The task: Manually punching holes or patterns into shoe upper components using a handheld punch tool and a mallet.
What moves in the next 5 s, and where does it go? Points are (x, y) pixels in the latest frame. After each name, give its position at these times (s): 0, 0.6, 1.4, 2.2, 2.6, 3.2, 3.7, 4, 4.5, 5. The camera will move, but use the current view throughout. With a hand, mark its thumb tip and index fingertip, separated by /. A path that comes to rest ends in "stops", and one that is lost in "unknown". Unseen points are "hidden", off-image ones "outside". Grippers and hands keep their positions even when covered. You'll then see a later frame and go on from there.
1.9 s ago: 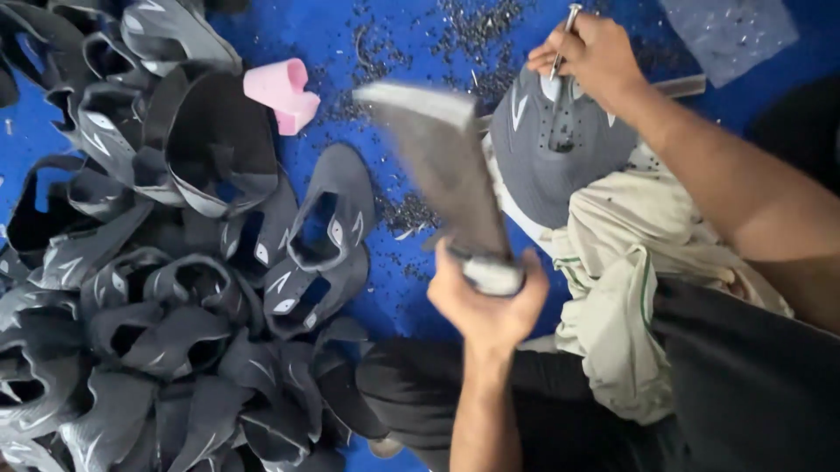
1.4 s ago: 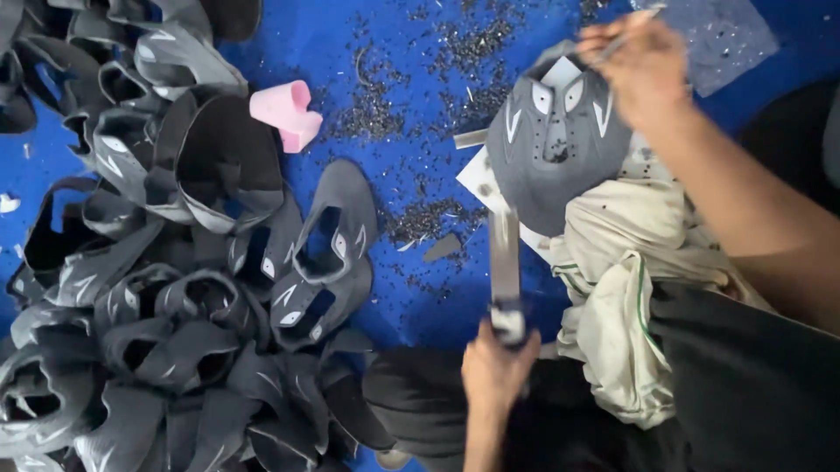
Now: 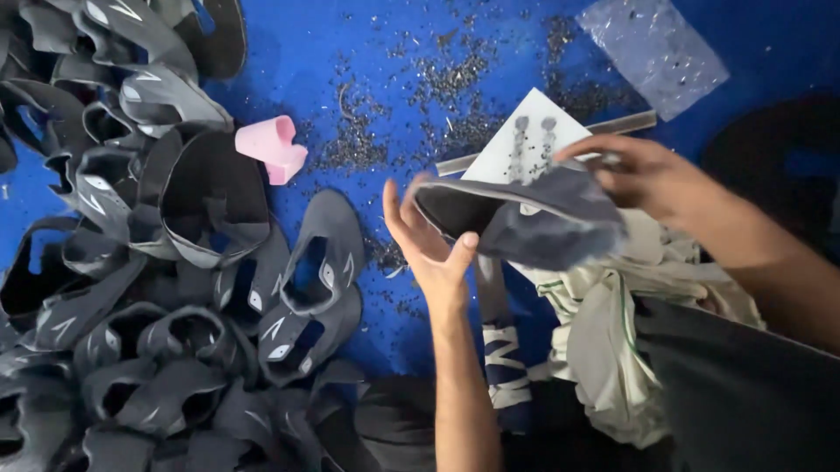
flat metal bar mallet with wrapped handle: (500, 341) (500, 341) (500, 341) (500, 341) (500, 341) (489, 292) (527, 203) (472, 233) (524, 191) (501, 250)
thin metal hole punch: (601, 161) hidden hidden (633, 136) (570, 102) (534, 143) (537, 125) (539, 115) (541, 124) (542, 133)
gray shoe upper with white markings: (532, 216) (526, 48) (526, 153) (521, 144) stops
long narrow metal strip: (546, 144) (546, 144) (546, 144) (530, 143) (535, 126) stops
left hand: (476, 230)/(404, 183) (473, 92)/(488, 44) (533, 240)/(537, 205) (477, 179)/(461, 164) (503, 278)/(460, 251) (531, 342)/(486, 310) (550, 268)/(515, 253) (525, 288)/(498, 284) (548, 256)/(517, 245) (538, 252)/(512, 250)
right hand: (590, 181)/(566, 158) (565, 47)/(552, 6) (590, 203)/(548, 173) (633, 145)/(618, 121) (557, 108)/(547, 108) (532, 146)/(530, 150) (552, 157)/(531, 148) (532, 114)/(526, 125) (551, 150)/(525, 135) (541, 130)/(530, 132)

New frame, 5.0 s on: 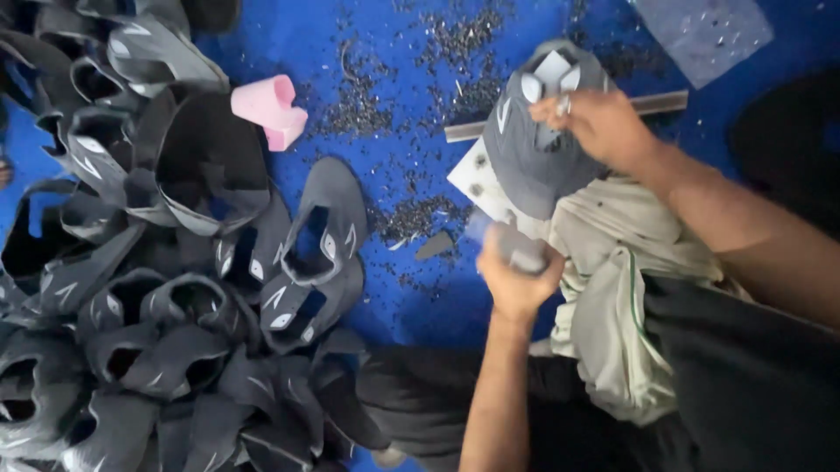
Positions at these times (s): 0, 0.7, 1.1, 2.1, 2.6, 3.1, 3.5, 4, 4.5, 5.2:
flat metal bar mallet with wrapped handle: (514, 246) (522, 197) (443, 387) (498, 284) (499, 279) (506, 270) (501, 259) (391, 365) (447, 223) (435, 206)
thin metal hole punch: (563, 108) (585, 56) (577, 36) (573, 93) (523, 87) (524, 70) (529, 77) (523, 110) (530, 72) (532, 50)
left hand: (551, 245)/(522, 241) (553, 252)/(521, 236) (546, 257)/(510, 250) (522, 279)/(521, 282) (525, 275)/(523, 276) (536, 271)/(534, 269) (537, 279)/(527, 273) (483, 289)/(426, 285) (516, 269)/(484, 263) (517, 254)/(475, 246)
right hand: (562, 105)/(549, 105) (575, 54)/(563, 71) (572, 44)/(565, 48) (561, 90)/(556, 98) (513, 91)/(510, 95) (514, 68)/(511, 74) (519, 85)/(516, 91) (514, 121)/(497, 107) (519, 74)/(518, 84) (522, 50)/(524, 60)

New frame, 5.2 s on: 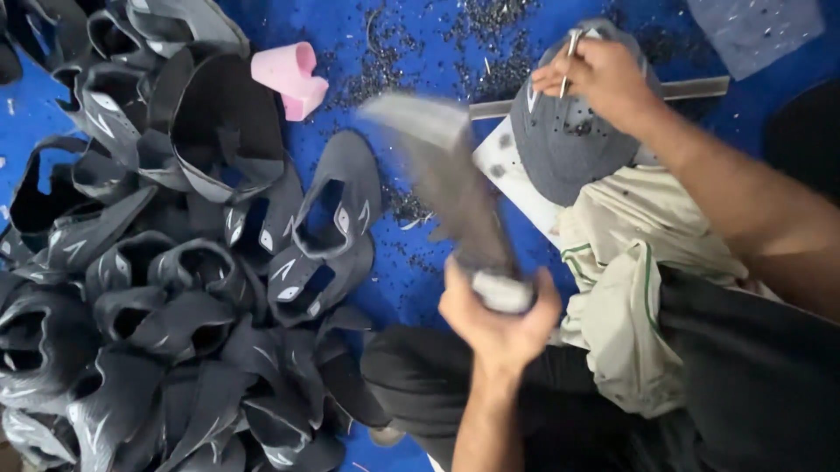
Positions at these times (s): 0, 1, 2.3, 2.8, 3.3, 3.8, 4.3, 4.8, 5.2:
flat metal bar mallet with wrapped handle: (466, 216) (509, 191) (537, 332) (537, 332) (537, 332) (537, 332) (537, 332) (526, 297) (519, 275)
thin metal hole punch: (568, 62) (584, 25) (680, 54) hidden hidden hidden hidden hidden (615, 78)
gray shoe upper with white markings: (575, 122) (575, 122) (562, 63) hidden hidden hidden hidden hidden hidden
gray shoe upper with white markings: hidden hidden hidden hidden outside (608, 6) (591, 127) (593, 130) (589, 120)
left hand: (542, 270)/(499, 258) (545, 241)/(516, 237) (483, 75)/(464, 59) (497, 247)/(502, 244) (586, 224)/(554, 176) (522, 5)/outside (543, 205)/(567, 172) (553, 249)/(571, 214) (533, 314)/(484, 274)
right hand: (559, 60)/(559, 71) (582, 7)/(575, 30) (654, 59)/(651, 47) unknown

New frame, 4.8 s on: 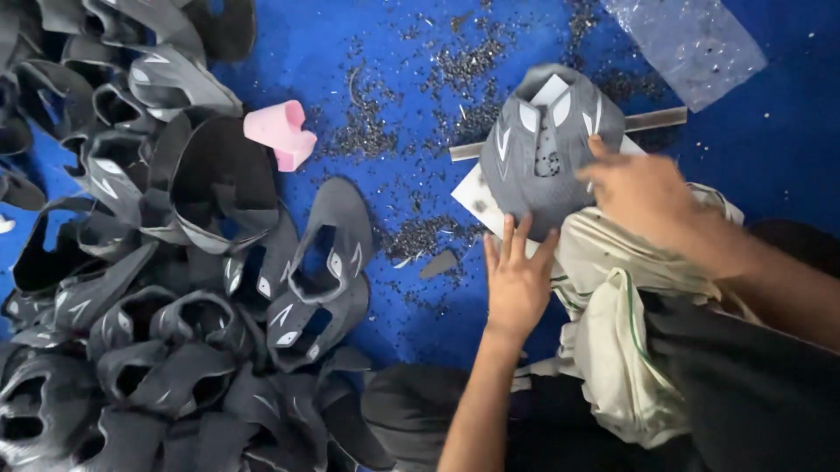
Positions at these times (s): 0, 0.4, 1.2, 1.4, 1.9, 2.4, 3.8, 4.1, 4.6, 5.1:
flat metal bar mallet with wrapped handle: (508, 314) (504, 294) (475, 376) (527, 225) (450, 372) (414, 262) (474, 338) (502, 224) (431, 398) (393, 392)
thin metal hole punch: hidden (582, 105) (562, 156) (581, 123) (566, 119) (562, 104) (572, 82) (592, 58) (530, 127) (536, 118)
left hand: (542, 268)/(556, 233) (529, 334)/(479, 296) (549, 296)/(512, 290) (557, 280)/(525, 265) (553, 327)/(494, 314) (536, 287)/(492, 277) (548, 241)/(515, 240) (542, 269)/(509, 260) (520, 339)/(470, 329) (526, 294)/(480, 294)
right hand: (603, 194)/(581, 175) (574, 114)/(567, 113) (560, 159)/(544, 156) (571, 132)/(557, 131) (561, 121)/(553, 130) (562, 95)/(554, 105) (568, 84)/(560, 88) (601, 39)/(583, 49) (525, 135)/(517, 139) (530, 119)/(526, 124)

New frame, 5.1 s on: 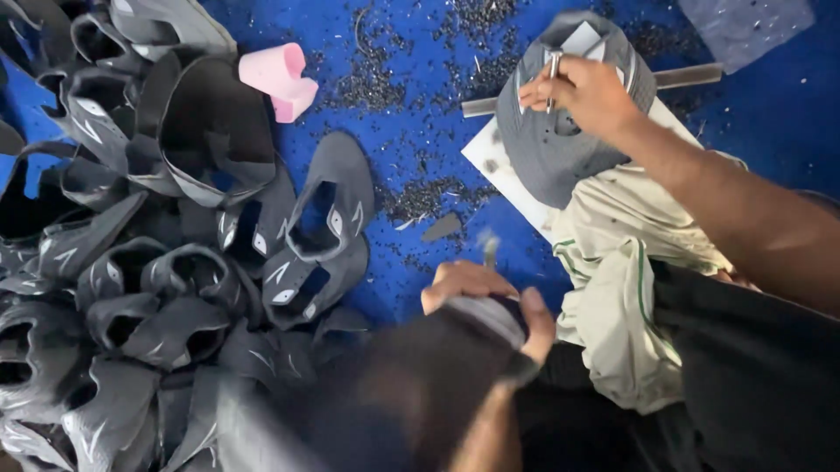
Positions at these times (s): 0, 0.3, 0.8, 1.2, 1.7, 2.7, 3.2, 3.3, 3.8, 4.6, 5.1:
flat metal bar mallet with wrapped handle: (400, 387) (515, 198) (522, 184) (529, 169) (400, 400) (526, 322) (526, 322) (526, 322) (526, 322) (526, 322) (503, 283)
thin metal hole punch: (551, 81) (558, 79) (554, 77) (556, 60) (558, 41) (669, 37) outside outside hidden hidden (580, 91)
gray shoe upper with white markings: (564, 122) (564, 122) (564, 122) (564, 122) (564, 122) (606, 58) hidden hidden hidden hidden hidden
gray shoe upper with white markings: hidden hidden hidden hidden hidden outside outside outside (582, 159) (578, 116) (580, 93)
left hand: (539, 276)/(489, 275) (545, 245)/(514, 241) (547, 236)/(519, 227) (540, 226)/(506, 211) (518, 274)/(446, 270) (541, 65)/(502, 44) (482, 259)/(484, 253) (548, 268)/(529, 246) (524, 134)/(507, 130) (543, 209)/(562, 173) (522, 323)/(480, 288)
right hand: (544, 83)/(540, 88) (549, 86)/(540, 88) (550, 81)/(538, 78) (540, 95)/(538, 84) (551, 37)/(548, 50) (651, 46)/(641, 38) unknown

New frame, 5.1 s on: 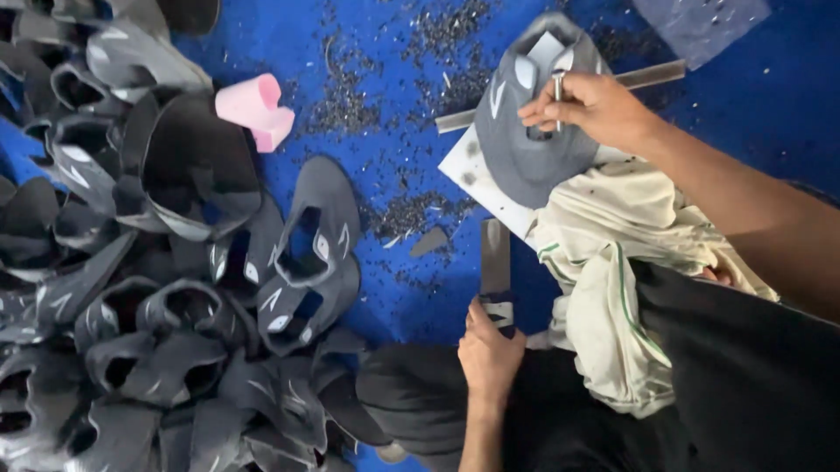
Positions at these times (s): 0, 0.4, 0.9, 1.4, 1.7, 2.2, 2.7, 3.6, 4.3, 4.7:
flat metal bar mallet with wrapped handle: (496, 295) (465, 249) (508, 215) (484, 322) (500, 207) (527, 193) (522, 220) (532, 140) (409, 415) (474, 211)
thin metal hole punch: (558, 100) (553, 97) (587, 56) (563, 106) (576, 47) (581, 61) (555, 92) hidden (520, 101) (538, 57)
left hand: (519, 333)/(475, 300) (523, 324)/(465, 280) (540, 260)/(514, 255) (545, 263)/(498, 250) (541, 257)/(508, 252) (553, 246)/(521, 235) (541, 234)/(513, 219) (545, 216)/(511, 202) (498, 329)/(445, 327) (519, 258)/(488, 258)
right hand: (551, 99)/(548, 102) (549, 114)/(545, 114) (569, 76)/(557, 81) (562, 106)/(543, 108) (571, 41)/(562, 53) (578, 75)/(559, 73) (560, 83)/(545, 74) (553, 62)/(542, 54) (516, 107)/(508, 109) (531, 59)/(524, 73)

